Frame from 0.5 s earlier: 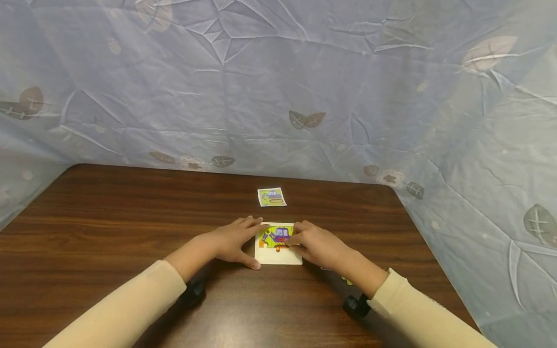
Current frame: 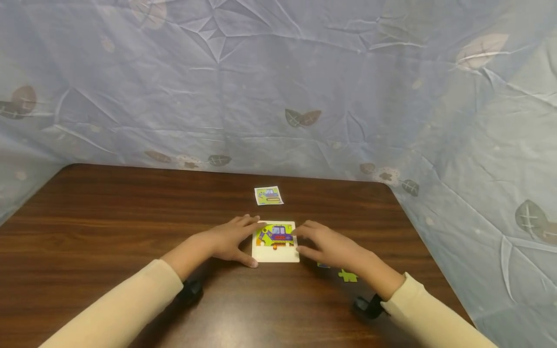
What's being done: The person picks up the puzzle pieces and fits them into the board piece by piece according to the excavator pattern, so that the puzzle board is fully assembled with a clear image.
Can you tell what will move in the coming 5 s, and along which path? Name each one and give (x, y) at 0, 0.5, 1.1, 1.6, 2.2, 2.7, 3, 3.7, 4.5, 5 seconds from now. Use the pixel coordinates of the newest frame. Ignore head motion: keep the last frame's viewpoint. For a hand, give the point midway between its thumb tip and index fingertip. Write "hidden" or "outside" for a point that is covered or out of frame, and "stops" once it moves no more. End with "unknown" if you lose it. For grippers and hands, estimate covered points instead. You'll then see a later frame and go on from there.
green corner puzzle piece with blue patch: (324, 265) (324, 265) (324, 261) (323, 261) (317, 261) (299, 259) (290, 258) (269, 254) (262, 251) (262, 252)
right hand: (294, 243) (321, 258) (326, 264) (326, 264) (320, 263) (303, 261) (294, 259) (272, 253) (268, 253) (264, 251)

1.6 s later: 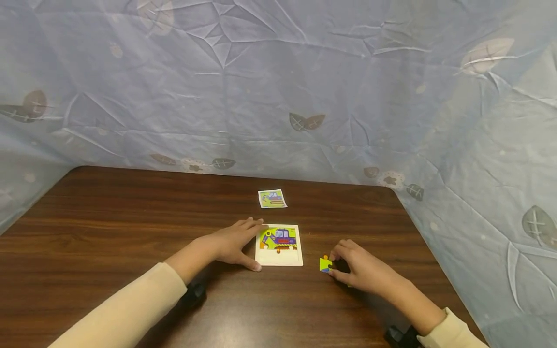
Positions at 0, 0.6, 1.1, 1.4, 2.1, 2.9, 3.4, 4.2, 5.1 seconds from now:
green corner puzzle piece with blue patch: (326, 265) (321, 264) (302, 263) (293, 261) (273, 257) (266, 254) stops
right hand: (330, 267) (324, 267) (306, 265) (297, 262) (276, 257) (272, 257) (267, 254) (267, 257) (314, 262)

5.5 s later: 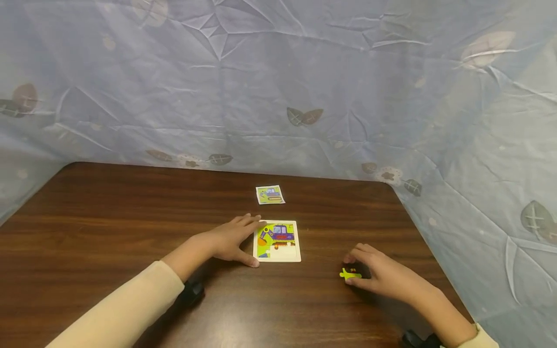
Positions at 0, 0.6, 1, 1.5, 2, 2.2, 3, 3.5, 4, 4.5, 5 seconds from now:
green edge puzzle piece with red track tip: (352, 274) (351, 275) (351, 275) (336, 271) (311, 260) (301, 258) (277, 251) stops
right hand: (343, 274) (352, 278) (353, 278) (337, 273) (314, 263) (304, 261) (282, 253) (279, 254) (279, 255) (278, 256) (286, 257)

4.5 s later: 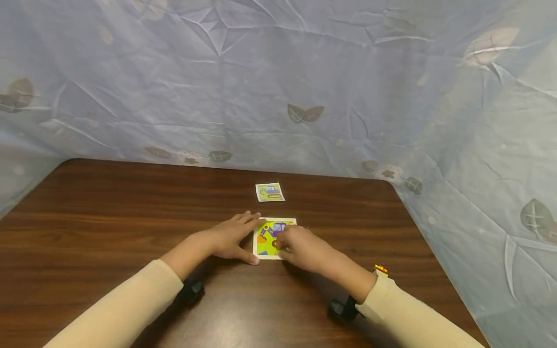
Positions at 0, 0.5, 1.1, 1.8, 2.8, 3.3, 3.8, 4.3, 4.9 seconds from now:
green corner puzzle piece with red track stripe: (381, 271) (381, 271) (381, 271) (381, 271) (375, 270) (331, 260) (301, 251) (291, 249) (289, 249)
right hand: (277, 254) (286, 255) (348, 261) (382, 277) (377, 274) (336, 263) (305, 254) (295, 253) (295, 255)

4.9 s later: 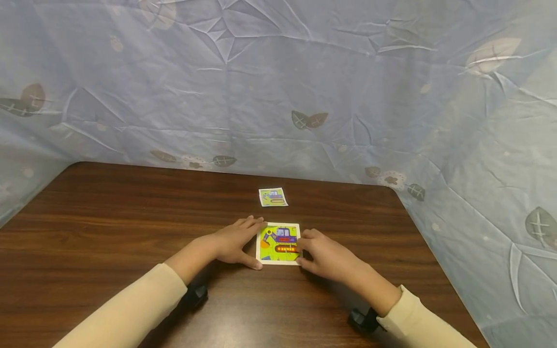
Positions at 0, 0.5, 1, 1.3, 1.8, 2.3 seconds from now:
right hand: (297, 260) (296, 258) (292, 255) (293, 259) (291, 243) (291, 244)

